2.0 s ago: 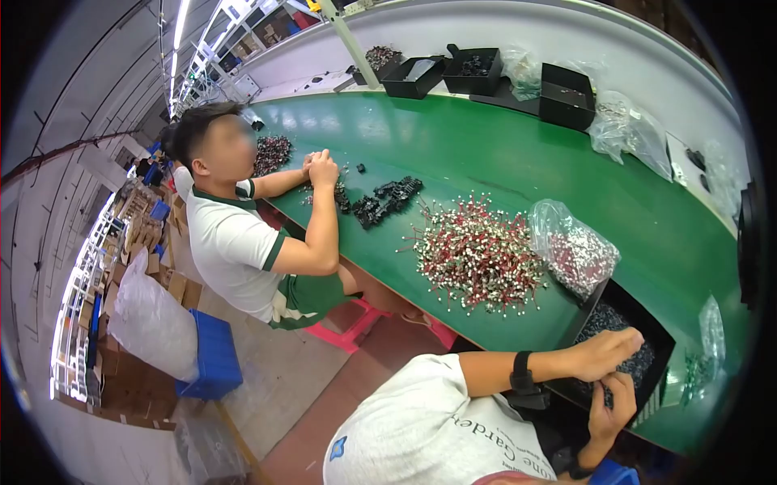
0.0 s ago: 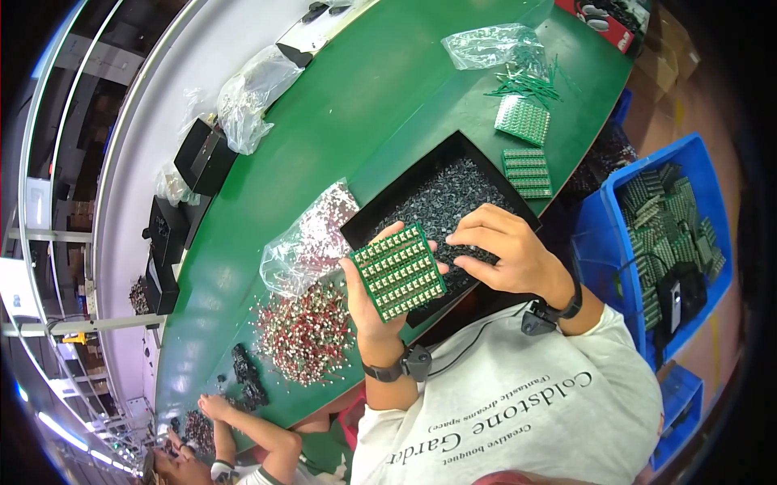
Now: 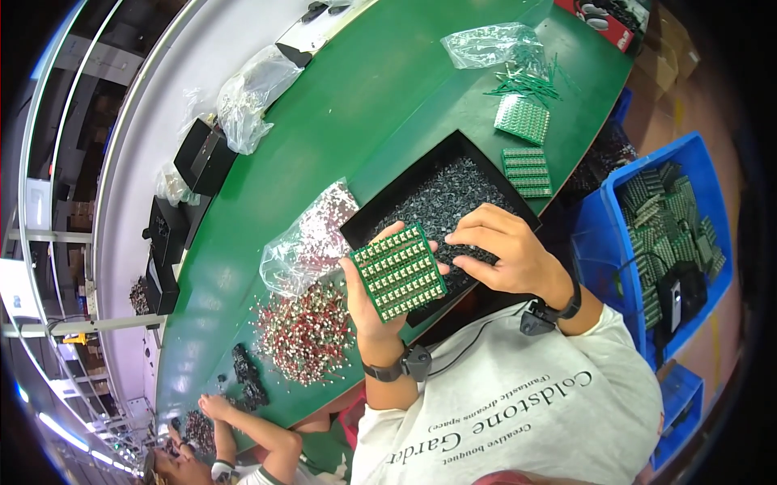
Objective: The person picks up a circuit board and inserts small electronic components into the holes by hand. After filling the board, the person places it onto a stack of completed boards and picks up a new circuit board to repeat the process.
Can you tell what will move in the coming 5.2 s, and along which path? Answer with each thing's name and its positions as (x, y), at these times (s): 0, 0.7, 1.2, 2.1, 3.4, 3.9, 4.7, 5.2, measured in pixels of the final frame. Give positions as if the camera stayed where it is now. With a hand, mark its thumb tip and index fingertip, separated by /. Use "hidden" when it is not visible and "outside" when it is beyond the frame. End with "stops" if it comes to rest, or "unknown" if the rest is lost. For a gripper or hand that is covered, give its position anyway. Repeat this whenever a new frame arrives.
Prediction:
green circuit board: (398, 272) (417, 214) (399, 263) (399, 272) (410, 269) (408, 266) stops
left hand: (334, 257)/(396, 220) (354, 271)/(400, 245) (409, 285)/(405, 225) (410, 289)/(418, 243) (428, 290)/(419, 240) (436, 273)/(422, 234) (435, 268)/(416, 229) (356, 267)/(408, 221)
right hand: (463, 260)/(454, 240) (470, 223)/(454, 213) (449, 243)/(442, 231) (449, 250)/(443, 240) (438, 267)/(434, 260) (428, 272)/(419, 263) (424, 278)/(420, 273) (424, 269)/(414, 263)

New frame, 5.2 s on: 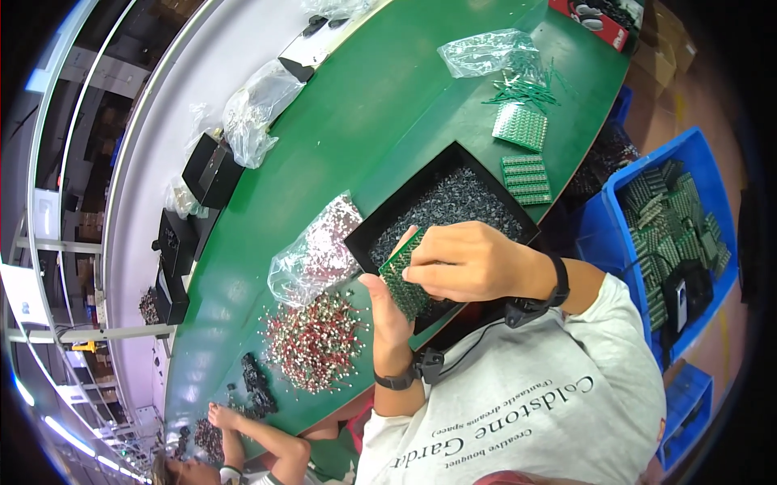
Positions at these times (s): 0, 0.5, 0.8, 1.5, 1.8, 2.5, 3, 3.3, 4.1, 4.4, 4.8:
left hand: (359, 276)/(411, 231) (376, 268)/(411, 230) (358, 267)/(405, 228) (358, 274)/(408, 231) (363, 277)/(410, 234) (355, 276)/(410, 237) (352, 279)/(409, 238) (344, 280)/(405, 236) (355, 273)/(411, 236) (359, 271)/(415, 235) (352, 271)/(405, 229)
right hand: (425, 278)/(415, 272) (419, 283)/(416, 277) (428, 270)/(420, 264) (429, 266)/(422, 260) (431, 265)/(427, 262) (442, 263)/(438, 258) (441, 259)/(434, 252) (447, 253)/(442, 247) (433, 267)/(425, 261) (436, 265)/(430, 259) (432, 269)/(425, 262)

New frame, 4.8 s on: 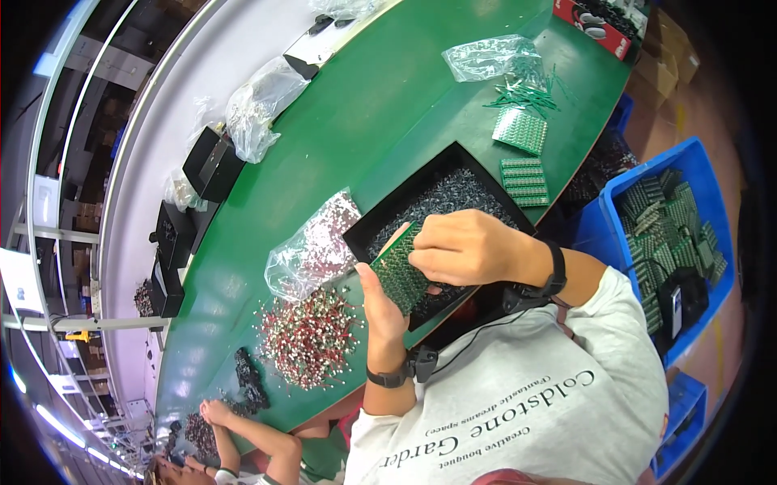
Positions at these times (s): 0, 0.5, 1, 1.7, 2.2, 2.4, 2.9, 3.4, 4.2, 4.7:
right hand: (428, 266)/(422, 258) (432, 262)/(426, 260) (434, 268)/(432, 263) (425, 277)/(420, 272) (428, 279)/(425, 273) (419, 280)/(412, 273) (431, 262)/(430, 261) (425, 274)/(424, 267) (431, 263)/(427, 255) (432, 256)/(434, 251)

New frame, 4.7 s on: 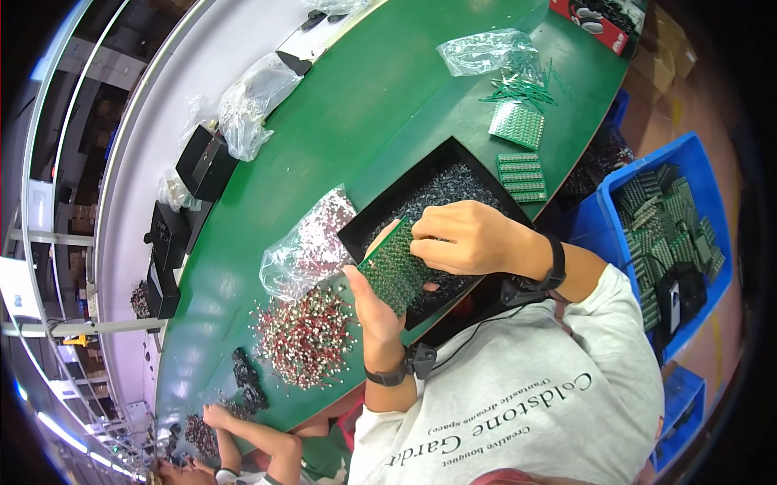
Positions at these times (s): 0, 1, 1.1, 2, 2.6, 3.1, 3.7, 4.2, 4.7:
left hand: (337, 266)/(393, 223) (333, 270)/(389, 226) (332, 272)/(389, 226) (333, 271)/(388, 222) (327, 271)/(385, 222) (338, 265)/(383, 220) (353, 258)/(398, 221) (351, 258)/(397, 219) (345, 257)/(388, 220)
right hand: (428, 254)/(430, 249) (434, 257)/(424, 249) (433, 257)/(425, 248) (434, 259)/(426, 251) (431, 254)/(425, 249) (437, 255)/(431, 250) (427, 268)/(423, 261) (421, 279)/(413, 272) (424, 275)/(419, 270)

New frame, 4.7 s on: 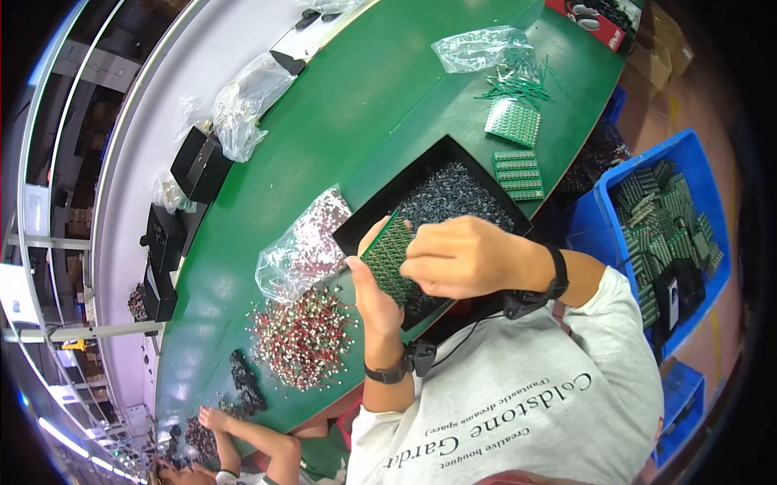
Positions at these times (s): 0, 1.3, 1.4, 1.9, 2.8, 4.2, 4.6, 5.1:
left hand: (342, 258)/(385, 219) (346, 259)/(392, 221) (347, 259)/(392, 222) (340, 258)/(388, 223) (341, 261)/(393, 223) (326, 263)/(387, 224) stops
right hand: (422, 275)/(417, 270) (419, 283)/(410, 277) (419, 283)/(411, 276) (430, 268)/(428, 266) (431, 266)/(426, 262) (438, 273)/(431, 267) (444, 259)/(441, 259) (449, 266)/(446, 264)

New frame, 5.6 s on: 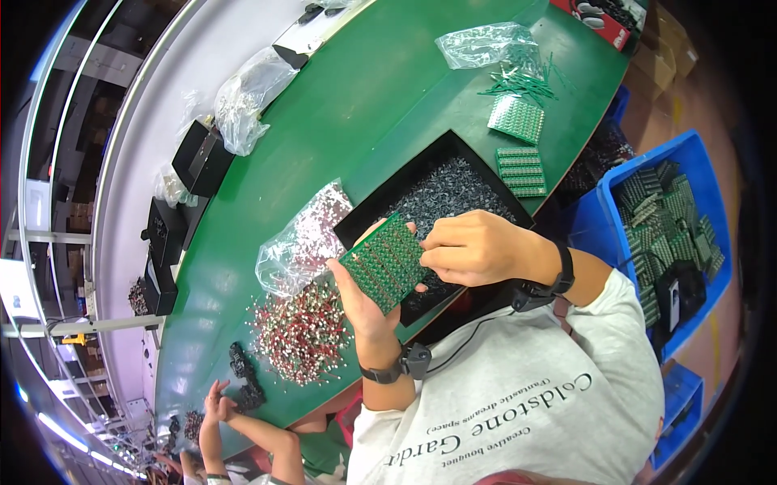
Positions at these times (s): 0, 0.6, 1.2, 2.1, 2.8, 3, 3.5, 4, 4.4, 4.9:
green circuit board: (384, 263) (387, 262) (389, 257) (384, 260) (385, 260) (385, 260) (393, 255) stops
left hand: (321, 261)/(381, 220) (324, 257)/(386, 221) (329, 256)/(382, 216) (323, 260)/(379, 218) (333, 260)/(386, 220) (328, 262)/(378, 220) (344, 256)/(392, 217) (338, 255)/(384, 216) (345, 256)/(392, 221) (341, 249)/(389, 215)
right hand: (439, 266)/(433, 263) (440, 268)/(436, 265) (432, 269)/(422, 261) (433, 257)/(433, 254) (418, 280)/(422, 271) (430, 264)/(428, 263) (421, 286)/(413, 279) (416, 288)/(408, 281) stops

